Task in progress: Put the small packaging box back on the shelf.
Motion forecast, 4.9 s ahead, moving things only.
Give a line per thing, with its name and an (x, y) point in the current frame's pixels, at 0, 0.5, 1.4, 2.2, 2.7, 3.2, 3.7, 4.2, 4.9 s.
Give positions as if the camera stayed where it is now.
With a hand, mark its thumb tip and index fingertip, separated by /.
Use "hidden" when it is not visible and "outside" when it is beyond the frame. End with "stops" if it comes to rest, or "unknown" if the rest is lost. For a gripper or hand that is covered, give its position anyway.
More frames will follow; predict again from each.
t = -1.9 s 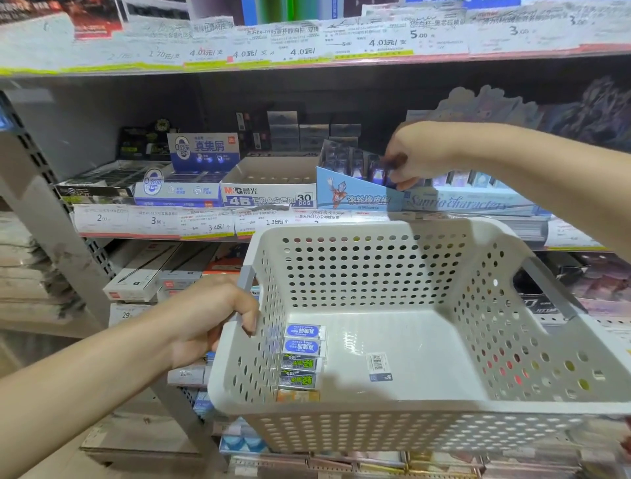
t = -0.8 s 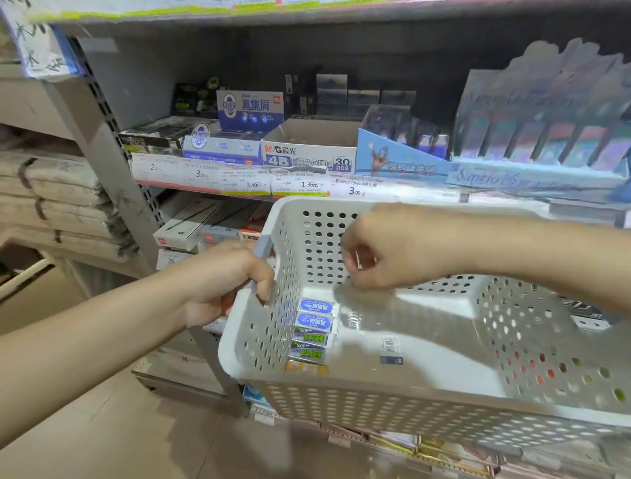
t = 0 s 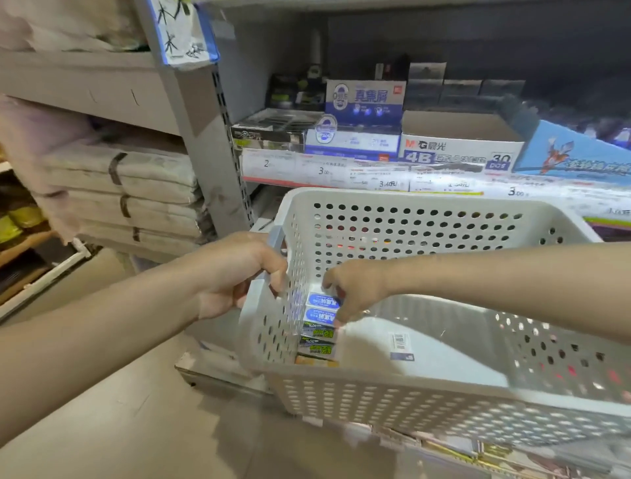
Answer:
white perforated shopping basket: (419, 324) (312, 295) (339, 268) (352, 267) (349, 260) (348, 259) (358, 268) (355, 270) (353, 269)
pair of blue eraser boxes: (321, 308) (304, 298) (314, 287) (364, 115) (363, 116) (358, 123) (359, 125) (360, 130) hidden
left hand: (272, 296)/(296, 277) (192, 276)/(206, 262) (209, 257)/(230, 244) (214, 255)/(248, 243) (216, 253)/(236, 243) (217, 251)/(237, 240) (223, 248)/(258, 239) (220, 247)/(253, 239) (217, 251)/(247, 238)
right hand: (331, 322)/(330, 292) (278, 300)/(289, 289) (292, 282)/(302, 265) (345, 117)/(358, 111) (352, 102)/(354, 103) (339, 116)/(349, 115) (350, 114)/(347, 110) (338, 118)/(348, 114) (325, 90)/(323, 102)

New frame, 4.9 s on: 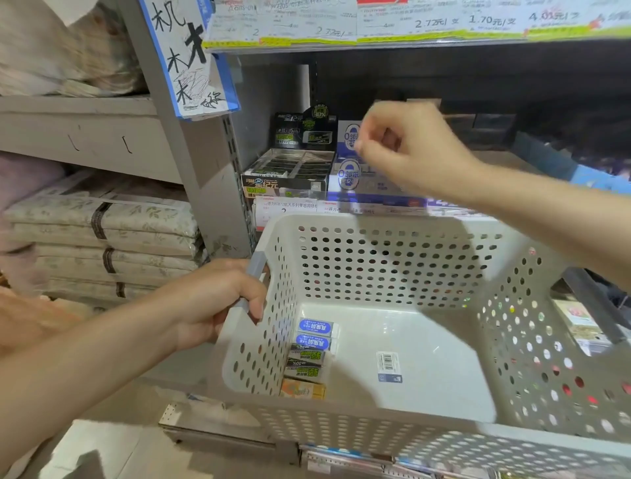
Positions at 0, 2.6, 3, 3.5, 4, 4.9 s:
white perforated shopping basket: (410, 339) (413, 340) (417, 338) (417, 341) (411, 357) (388, 340)
pair of blue eraser boxes: (314, 335) (399, 160) (396, 166) (395, 168) stops
pair of black-green eraser boxes: (305, 362) (305, 362) (305, 362) (305, 362) (305, 362) (296, 276)
left hand: (250, 330)/(277, 305) (262, 323)/(296, 300) (265, 321)/(301, 297) (262, 328)/(293, 307) (264, 327)/(287, 303) (236, 326)/(257, 304)
right hand: (359, 140)/(356, 152) (403, 174)/(405, 159) (399, 168)/(395, 166) (379, 134)/(365, 127) (316, 389)/(316, 340) (299, 303)/(313, 274)

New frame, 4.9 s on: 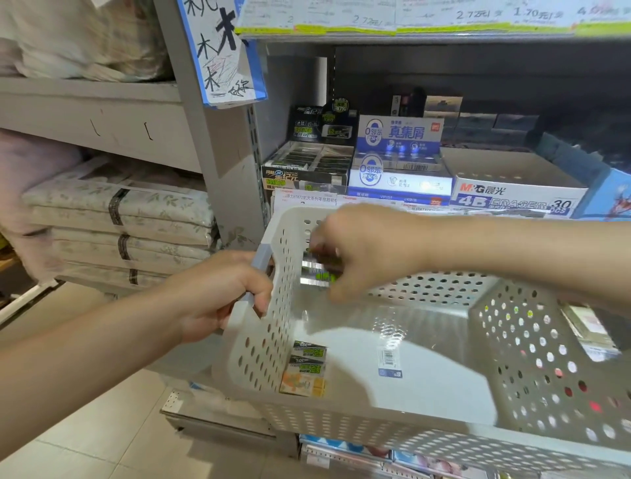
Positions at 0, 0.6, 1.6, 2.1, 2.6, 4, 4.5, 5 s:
white perforated shopping basket: (409, 338) (392, 331) (389, 331) (401, 335) (410, 340) (403, 337) (398, 333) (396, 326)
pair of black-green eraser boxes: (318, 270) (327, 152) (300, 152) (301, 152) (294, 156) stops
pair of black-green eraser boxes: (308, 358) (308, 358) (308, 358) (308, 358) (308, 358) (321, 241) (329, 135) (326, 149)
left hand: (258, 317)/(276, 296) (235, 319)/(258, 301) (232, 324)/(257, 307) (241, 320)/(269, 299) (255, 320)/(280, 298) (241, 321)/(264, 297) (233, 330)/(261, 311) (235, 325)/(258, 311)
right hand: (320, 296)/(334, 269) (331, 154)/(339, 156) (289, 153)/(299, 158) (319, 150)/(299, 143) (316, 314)/(316, 317) (324, 258)/(303, 231) (348, 152)/(327, 132) (326, 132)/(326, 127)

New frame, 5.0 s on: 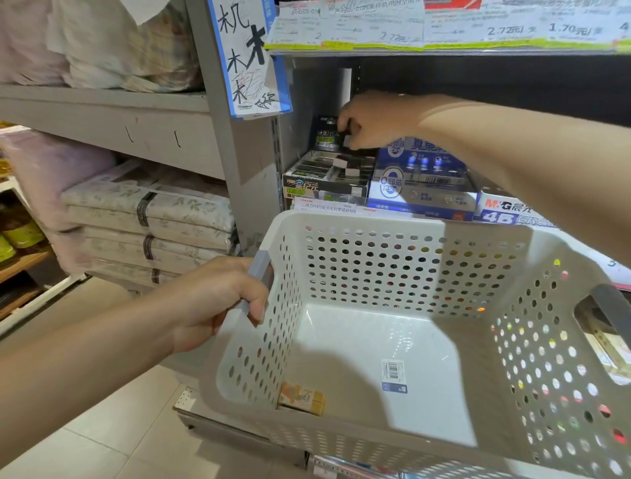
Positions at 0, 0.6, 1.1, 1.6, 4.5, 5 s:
white perforated shopping basket: (412, 346) (410, 342) (409, 342) (407, 342) (553, 384) (553, 385)
pair of black-green eraser boxes: (347, 161) (348, 167) (351, 165) (352, 168) (362, 173) (362, 173)
orange eraser box: (302, 399) (302, 399) (302, 399) (302, 399) (525, 184) (510, 188)
left hand: (250, 333)/(273, 320) (249, 328)/(285, 310) (250, 326)/(283, 312) (246, 327)/(281, 310) (383, 344)/(397, 324) (384, 346)/(398, 325)
right hand: (348, 143)/(347, 138) (344, 159)/(348, 160) (337, 167)/(340, 159) (339, 165)/(324, 144) (515, 195)/(498, 181) (484, 186)/(498, 177)

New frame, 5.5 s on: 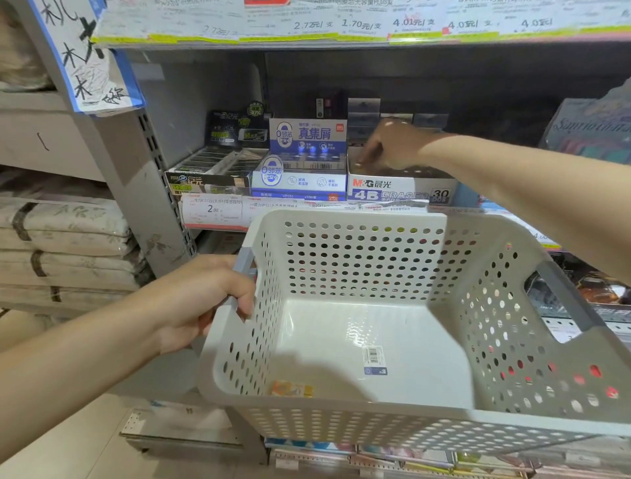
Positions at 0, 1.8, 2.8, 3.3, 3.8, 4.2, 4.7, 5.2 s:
white perforated shopping basket: (391, 332) (386, 330) (390, 329) (392, 328) (395, 328) (397, 327) (392, 325) (377, 324)
orange eraser box: (291, 390) (295, 373) (377, 166) (394, 164) (406, 162) (397, 164) (398, 163) (391, 163)
left hand: (243, 320)/(269, 302) (247, 320)/(275, 300) (242, 320)/(271, 295) (248, 320)/(272, 298) (252, 316)/(283, 297) (254, 314)/(278, 291) (245, 314)/(277, 293) (234, 316)/(263, 293)
right hand: (365, 170)/(358, 163) (302, 388)/(309, 356) (384, 190)/(397, 172) unknown

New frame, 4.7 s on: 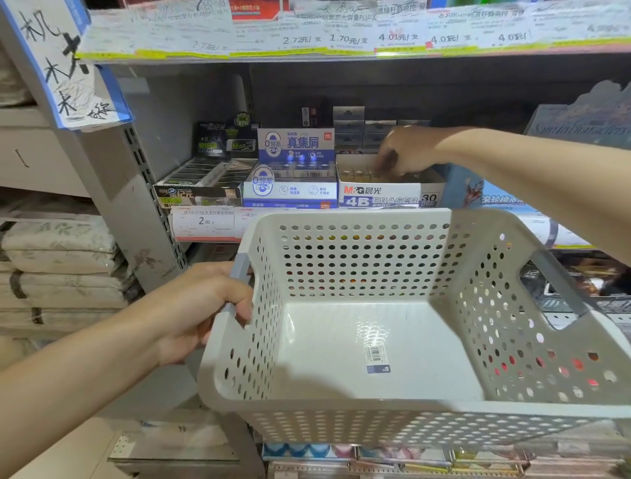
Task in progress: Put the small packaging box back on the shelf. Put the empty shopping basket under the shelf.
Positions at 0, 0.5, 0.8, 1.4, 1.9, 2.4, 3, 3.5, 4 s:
white perforated shopping basket: (391, 329) (377, 329) (353, 331) (342, 398) outside outside outside outside outside
left hand: (245, 327)/(275, 303) (234, 329)/(260, 304) (208, 334)/(242, 308) (192, 424)/(226, 382) outside outside outside outside outside
right hand: (385, 175)/(374, 178) (376, 175)/(372, 175) (369, 160)/(367, 146) (462, 359)/(449, 300) outside/(499, 398) outside outside outside outside

